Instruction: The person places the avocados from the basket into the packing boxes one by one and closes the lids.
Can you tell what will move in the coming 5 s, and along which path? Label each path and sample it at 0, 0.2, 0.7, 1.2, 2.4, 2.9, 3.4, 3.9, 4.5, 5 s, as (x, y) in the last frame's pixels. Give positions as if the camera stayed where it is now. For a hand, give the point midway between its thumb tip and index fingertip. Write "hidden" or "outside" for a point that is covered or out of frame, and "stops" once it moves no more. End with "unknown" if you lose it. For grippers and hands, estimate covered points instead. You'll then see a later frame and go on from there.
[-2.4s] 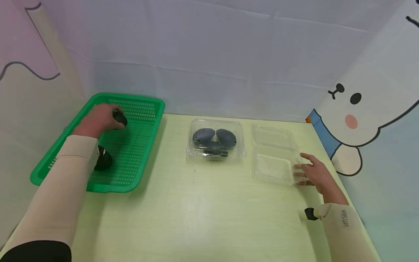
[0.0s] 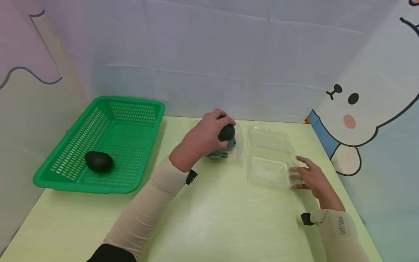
dark green avocado: (226, 132) (237, 139) (258, 153) (264, 159) (267, 171) (268, 171) (268, 171) (268, 171) (263, 167) (263, 167)
left hand: (229, 134) (240, 140) (260, 155) (267, 161) (269, 172) (270, 172) (270, 172) (271, 171) (272, 163) (248, 149)

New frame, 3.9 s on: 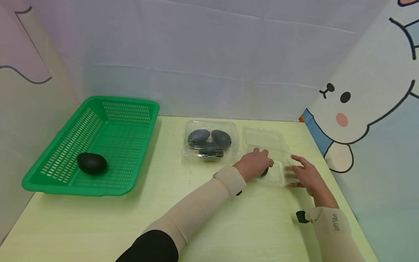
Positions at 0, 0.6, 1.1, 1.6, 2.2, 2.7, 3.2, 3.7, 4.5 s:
left hand: (266, 169) (267, 161) (244, 148) (198, 133) (139, 129) (134, 130) (118, 144) (106, 153) (104, 163)

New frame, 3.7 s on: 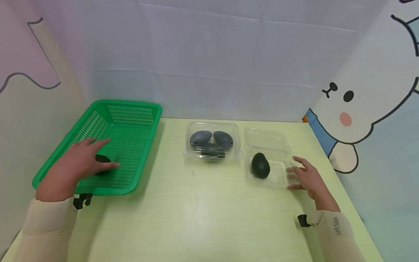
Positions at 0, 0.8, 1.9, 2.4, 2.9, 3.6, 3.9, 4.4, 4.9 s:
dark green avocado: (99, 163) (102, 163) (105, 161) (105, 162) (104, 153) (104, 157) (101, 160) (91, 150) (95, 143)
left hand: (111, 153) (109, 164) (107, 164) (107, 164) (105, 155) (106, 159) (105, 161) (94, 151) (98, 144)

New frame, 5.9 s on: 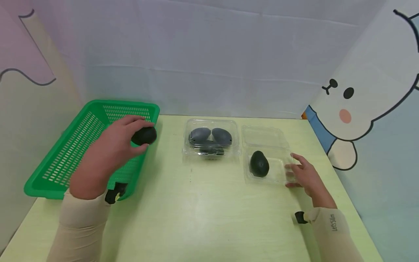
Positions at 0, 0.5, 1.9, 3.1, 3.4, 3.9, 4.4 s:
dark green avocado: (143, 135) (186, 137) (241, 142) (289, 168) stops
left hand: (148, 137) (189, 139) (243, 144) (292, 170) (292, 169) (291, 169) (289, 170)

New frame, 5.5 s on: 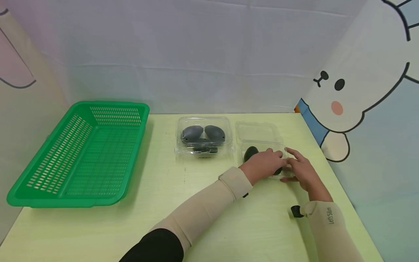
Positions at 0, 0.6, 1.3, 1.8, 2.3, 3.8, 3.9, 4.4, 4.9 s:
clear plastic clamshell box: (261, 151) (261, 151) (261, 151) (261, 151) (262, 152) (265, 148) (265, 146) (268, 143) (270, 143)
left hand: (281, 166) (281, 170) (281, 170) (280, 169) (267, 140) (255, 127) (256, 125) (254, 114) (256, 115)
right hand: (285, 152) (284, 152) (284, 153) (286, 153) (286, 140) (287, 137) (289, 136) (295, 133) (301, 129)

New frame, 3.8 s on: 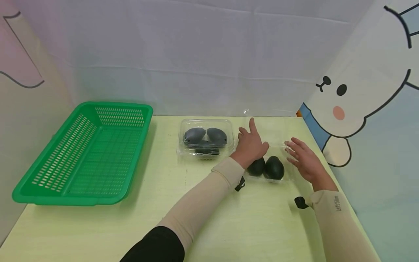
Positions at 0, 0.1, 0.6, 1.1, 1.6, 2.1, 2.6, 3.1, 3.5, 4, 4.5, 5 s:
left hand: (257, 129) (258, 127) (256, 117) (258, 118) (258, 119) (257, 128) (257, 148) (256, 154) (256, 154) (255, 159) (252, 161) (252, 163)
right hand: (289, 140) (291, 140) (296, 137) (302, 132) (303, 132) (303, 138) (298, 152) (296, 157) (295, 157) (291, 161) (288, 165) (288, 166)

